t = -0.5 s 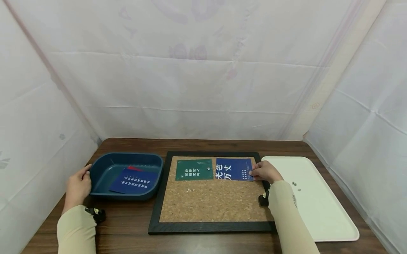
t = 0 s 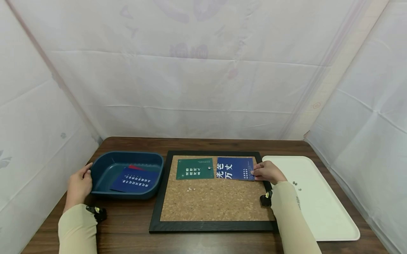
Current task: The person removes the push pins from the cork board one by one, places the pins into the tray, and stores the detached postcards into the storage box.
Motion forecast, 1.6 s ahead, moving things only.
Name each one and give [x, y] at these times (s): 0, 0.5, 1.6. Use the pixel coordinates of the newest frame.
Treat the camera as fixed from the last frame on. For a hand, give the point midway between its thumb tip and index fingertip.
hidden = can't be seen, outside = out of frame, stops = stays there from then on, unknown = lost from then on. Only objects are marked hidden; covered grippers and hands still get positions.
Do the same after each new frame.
blue postcard with large white characters: [235, 169] [235, 167] [214, 161]
right hand: [247, 173] [247, 170] [228, 163]

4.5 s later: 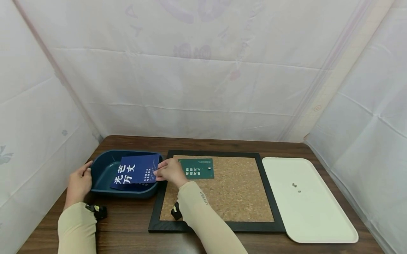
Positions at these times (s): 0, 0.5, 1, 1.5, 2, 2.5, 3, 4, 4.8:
blue postcard with large white characters: [137, 169] [136, 172] [136, 173] [136, 173] [137, 174] [137, 174] [134, 179] stops

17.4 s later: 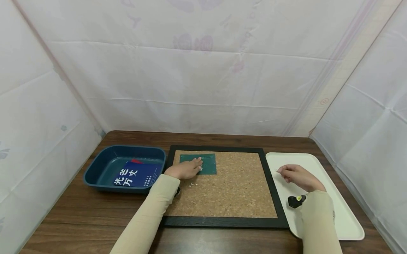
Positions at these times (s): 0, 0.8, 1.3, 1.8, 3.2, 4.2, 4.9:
silver push pin: [277, 171] [286, 174] [292, 178] [299, 180] [301, 184] [298, 184] [298, 184]
right hand: [275, 173] [283, 176] [289, 179] [296, 184] stops

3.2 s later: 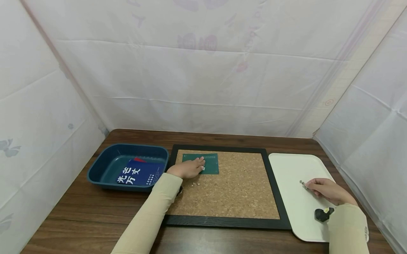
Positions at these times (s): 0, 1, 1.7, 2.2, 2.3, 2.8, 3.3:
right hand: [303, 189] [303, 189] [302, 187] [299, 181] [298, 179] [287, 170] unknown

